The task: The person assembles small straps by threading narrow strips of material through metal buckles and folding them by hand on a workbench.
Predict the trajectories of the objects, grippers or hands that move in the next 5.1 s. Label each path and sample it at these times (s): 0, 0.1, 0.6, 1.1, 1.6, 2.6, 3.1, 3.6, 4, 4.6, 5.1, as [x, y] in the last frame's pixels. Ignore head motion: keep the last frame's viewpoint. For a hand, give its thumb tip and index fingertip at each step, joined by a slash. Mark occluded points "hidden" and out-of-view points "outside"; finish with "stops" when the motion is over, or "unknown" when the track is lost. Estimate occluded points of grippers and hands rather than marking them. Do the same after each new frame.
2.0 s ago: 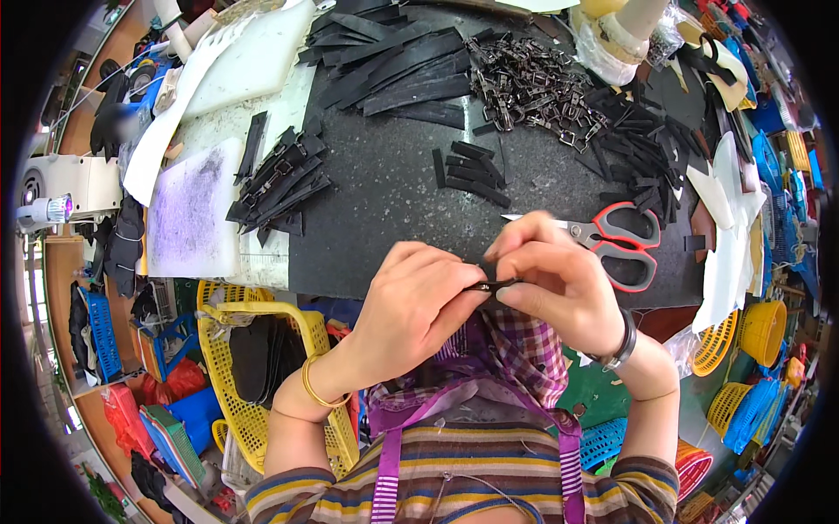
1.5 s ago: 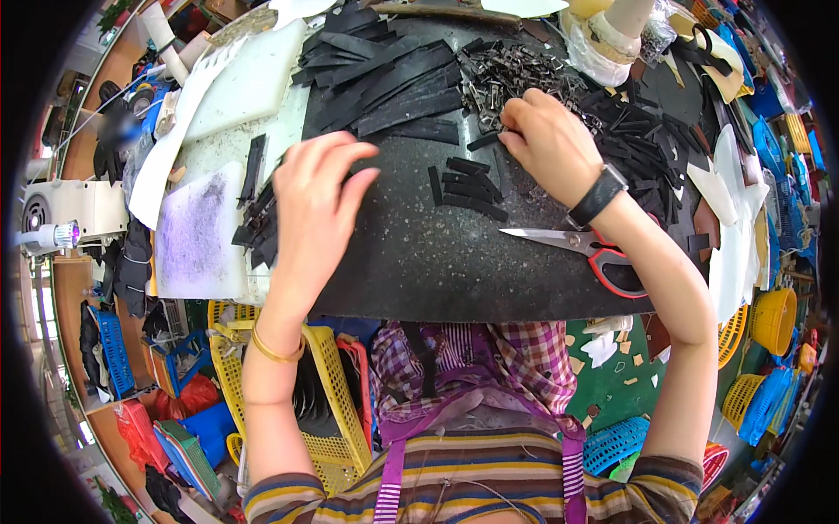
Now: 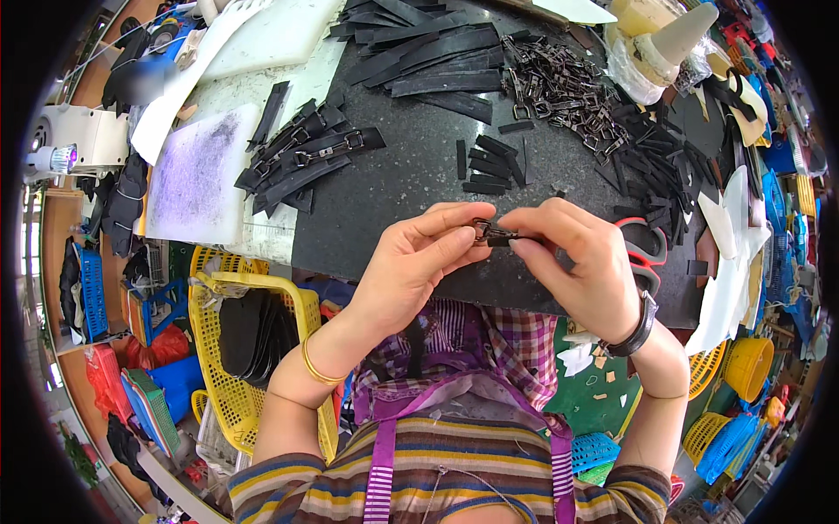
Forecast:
metal buckle: [485, 232] [486, 233] [483, 257] hidden hidden hidden hidden [538, 271] [514, 273] [489, 276] [485, 278]
wide black strip: hidden hidden [440, 82] [446, 78] [475, 215] [503, 228] [544, 236] [537, 269] [533, 272] [493, 270] [468, 235]
short narrow black strip: [502, 236] [508, 234] [491, 256] [496, 223] hidden hidden hidden hidden hidden hidden hidden
short narrow black strip: hidden hidden hidden hidden hidden hidden hidden [562, 204] [562, 204] [555, 211] [544, 205]
left hand: [465, 231]/[486, 207] [472, 236]/[492, 208] [487, 265]/[504, 229] [398, 91]/[406, 76] [466, 212]/[478, 186] [477, 246]/[487, 227] [520, 290]/[535, 282] [518, 260]/[511, 255] [515, 278]/[513, 270] [440, 260]/[437, 245] [481, 272]/[489, 253]
right hand: [524, 244]/[513, 230] [519, 244]/[526, 227] [486, 279]/[492, 249] [498, 235]/[499, 213] [502, 227]/[503, 207] [512, 239]/[508, 218] [543, 265]/[533, 248] [531, 286]/[530, 268] [529, 288]/[530, 269] [568, 228]/[561, 220] [568, 208]/[568, 199]

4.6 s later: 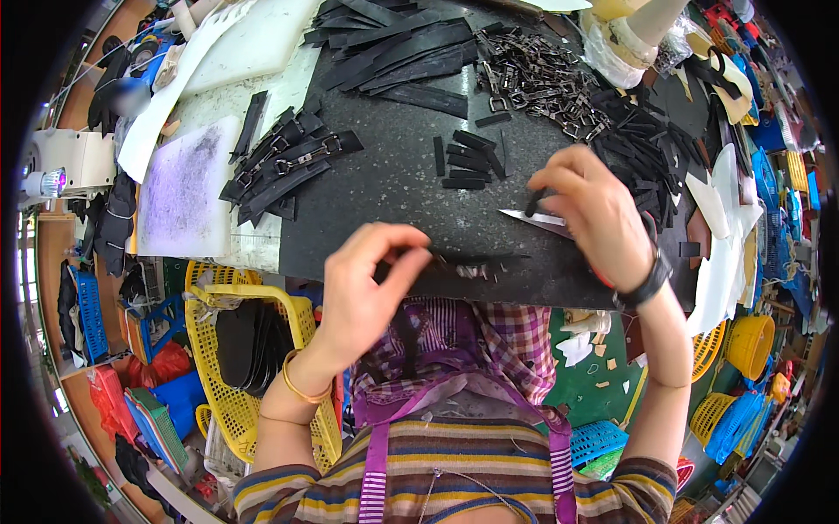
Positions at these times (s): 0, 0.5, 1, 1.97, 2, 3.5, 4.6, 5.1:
metal buckle: [472, 271] [467, 273] [460, 275] [448, 269] [446, 263] hidden [478, 251] hidden
wide black strip: [472, 265] [445, 230] [469, 243] [441, 229] [435, 223] [476, 228] [483, 247] hidden
short narrow black strip: [535, 200] [524, 195] [497, 275] [473, 268] [470, 263] hidden hidden hidden
left hand: [422, 258]/[418, 244] [465, 268]/[471, 248] [455, 280]/[464, 268] [464, 279]/[460, 264] [461, 278]/[456, 263] [481, 244]/[492, 227] [478, 263]/[476, 245] [336, 163]/[328, 144]
right hand: [549, 217]/[542, 210] [549, 196]/[548, 188] [506, 276]/[495, 267] [502, 206]/[493, 188] [500, 218]/[488, 198] [505, 286]/[520, 283] [502, 255]/[505, 231] [494, 159]/[504, 150]

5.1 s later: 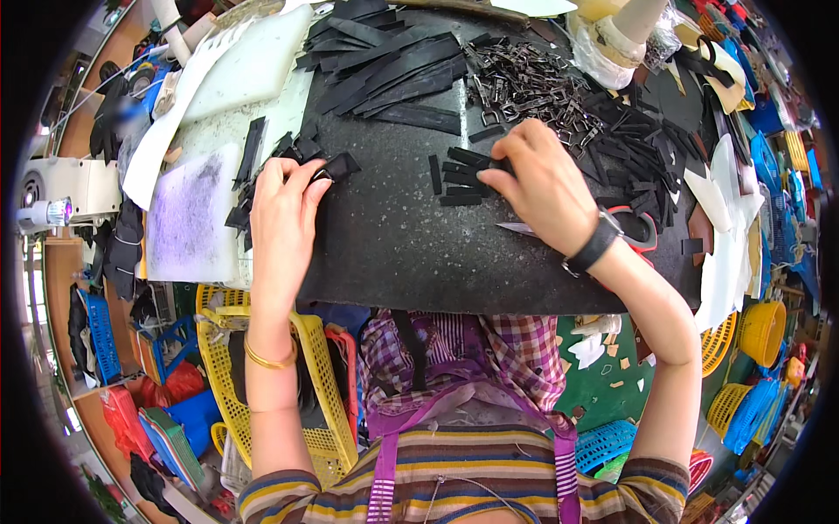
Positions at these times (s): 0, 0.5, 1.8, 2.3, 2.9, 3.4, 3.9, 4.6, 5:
short narrow black strip: hidden [519, 162] [477, 238] [473, 240] [480, 227] hidden hidden hidden hidden
wide black strip: hidden hidden hidden [401, 74] [471, 213] [488, 195] [508, 229] [514, 252] [521, 248]
left hand: [339, 185]/[331, 167] [467, 91]/[477, 76] [467, 227]/[475, 202] [376, 84]/[367, 72] [461, 223]/[469, 198] [468, 239]/[475, 209] [477, 272]/[475, 256] [480, 266]/[490, 250] [503, 293]/[505, 276]
right hand: [493, 173]/[502, 164] [530, 171]/[529, 159] [485, 245]/[488, 222] [488, 236]/[489, 227] [502, 226]/[497, 212] [494, 234]/[489, 210] [496, 252]/[502, 231] [509, 272]/[524, 253] [519, 263]/[523, 244]

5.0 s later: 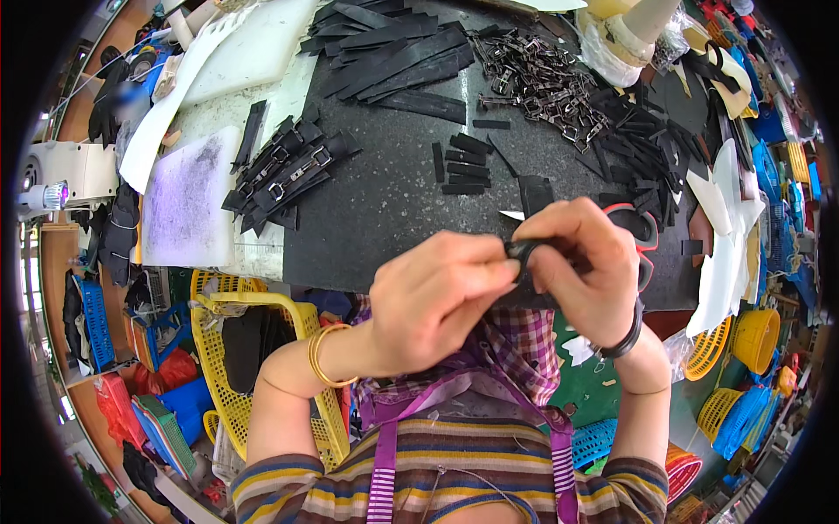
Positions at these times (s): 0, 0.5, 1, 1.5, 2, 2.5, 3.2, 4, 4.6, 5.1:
metal buckle: hidden hidden hidden [500, 268] [482, 263] [464, 259] [437, 247] hidden hidden hidden
wide black strip: [527, 238] [525, 249] [496, 228] [479, 257] [448, 220] [447, 220] [429, 224] [462, 251] [475, 232] [503, 255]
short narrow black strip: hidden hidden hidden hidden hidden [476, 258] [461, 244] hidden hidden hidden
left hand: [507, 283]/[510, 266] [487, 263]/[499, 256] [488, 259]/[485, 236] [438, 255]/[430, 235] [453, 239]/[457, 223] [455, 266]/[465, 247] [448, 256]/[443, 241] [450, 255]/[465, 211] [484, 239]/[490, 220] [489, 264]/[494, 244]
right hand: [523, 254]/[528, 235] [518, 275]/[516, 261] [507, 262]/[512, 249] [499, 217]/[496, 213] [502, 179]/[496, 166] [486, 252]/[476, 243] [484, 226]/[473, 212] [498, 257]/[488, 240] [506, 261]/[526, 258] [527, 264]/[519, 245]

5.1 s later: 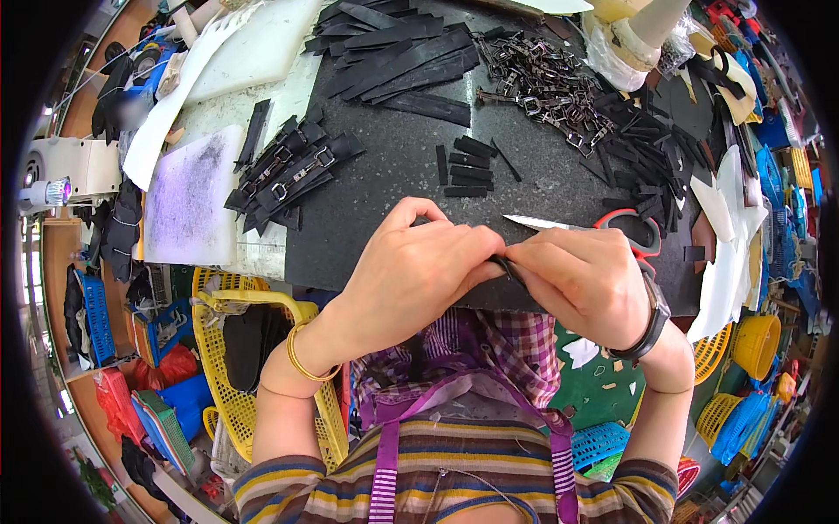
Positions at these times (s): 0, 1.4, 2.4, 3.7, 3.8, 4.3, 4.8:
wide black strip: [502, 265] hidden [308, 173] stops
metal buckle: hidden [495, 96] [494, 236] hidden hidden hidden hidden
short narrow black strip: hidden [509, 164] [496, 227] [510, 217] [497, 243] [464, 230] hidden
wide black strip: hidden hidden hidden [378, 65] [421, 135] [457, 212] [461, 228]
left hand: [490, 270]/[495, 250] [481, 98]/[484, 87] [485, 251]/[497, 210] [339, 83]/[338, 79] [370, 134]/[372, 123] [443, 225]/[451, 193] [454, 237]/[455, 215]
right hand: [528, 270]/[520, 251] [525, 163]/[522, 155] [500, 231]/[502, 214] [511, 229]/[503, 221] [500, 247]/[490, 238] [481, 237]/[477, 216] [486, 231]/[484, 213]

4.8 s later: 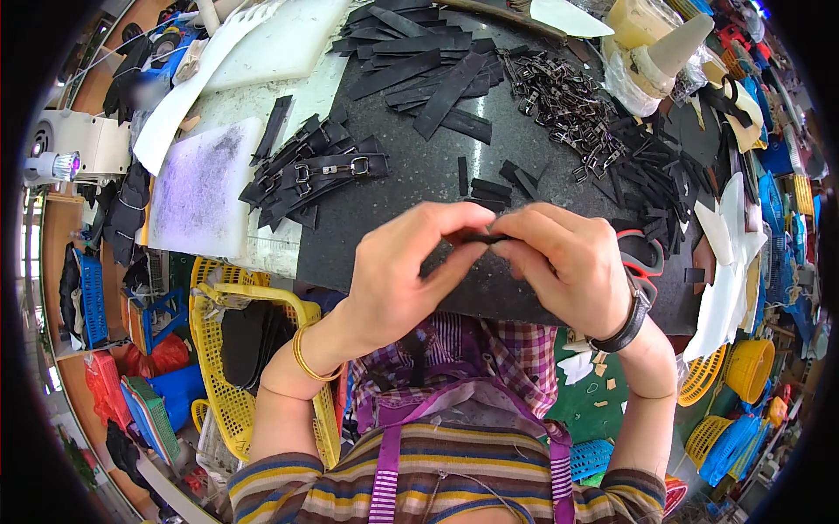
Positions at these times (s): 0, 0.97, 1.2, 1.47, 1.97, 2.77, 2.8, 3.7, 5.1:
metal buckle: hidden [508, 265] [499, 262] [490, 259] [476, 254] [498, 276] [497, 276] [473, 271] hidden
wide black strip: [482, 237] [510, 259] [514, 255] [525, 273] [478, 244] [487, 249] [486, 249] [462, 243] [492, 280]
short narrow black strip: hidden hidden hidden hidden hidden [503, 268] [502, 268] [486, 270] hidden
left hand: [474, 245]/[478, 224] [475, 257]/[486, 244] [488, 262]/[493, 238] [500, 286]/[498, 262] [437, 257]/[429, 241] [483, 273]/[492, 257] [483, 273]/[493, 257] [473, 278]/[471, 265] [487, 290]/[498, 272]
right hand: [505, 241]/[505, 223] [517, 276]/[513, 254] [516, 270]/[517, 253] [514, 288]/[523, 273] [518, 222]/[529, 207] [514, 266]/[503, 254] [512, 268]/[502, 258] [512, 254]/[501, 236] [533, 291]/[538, 278]

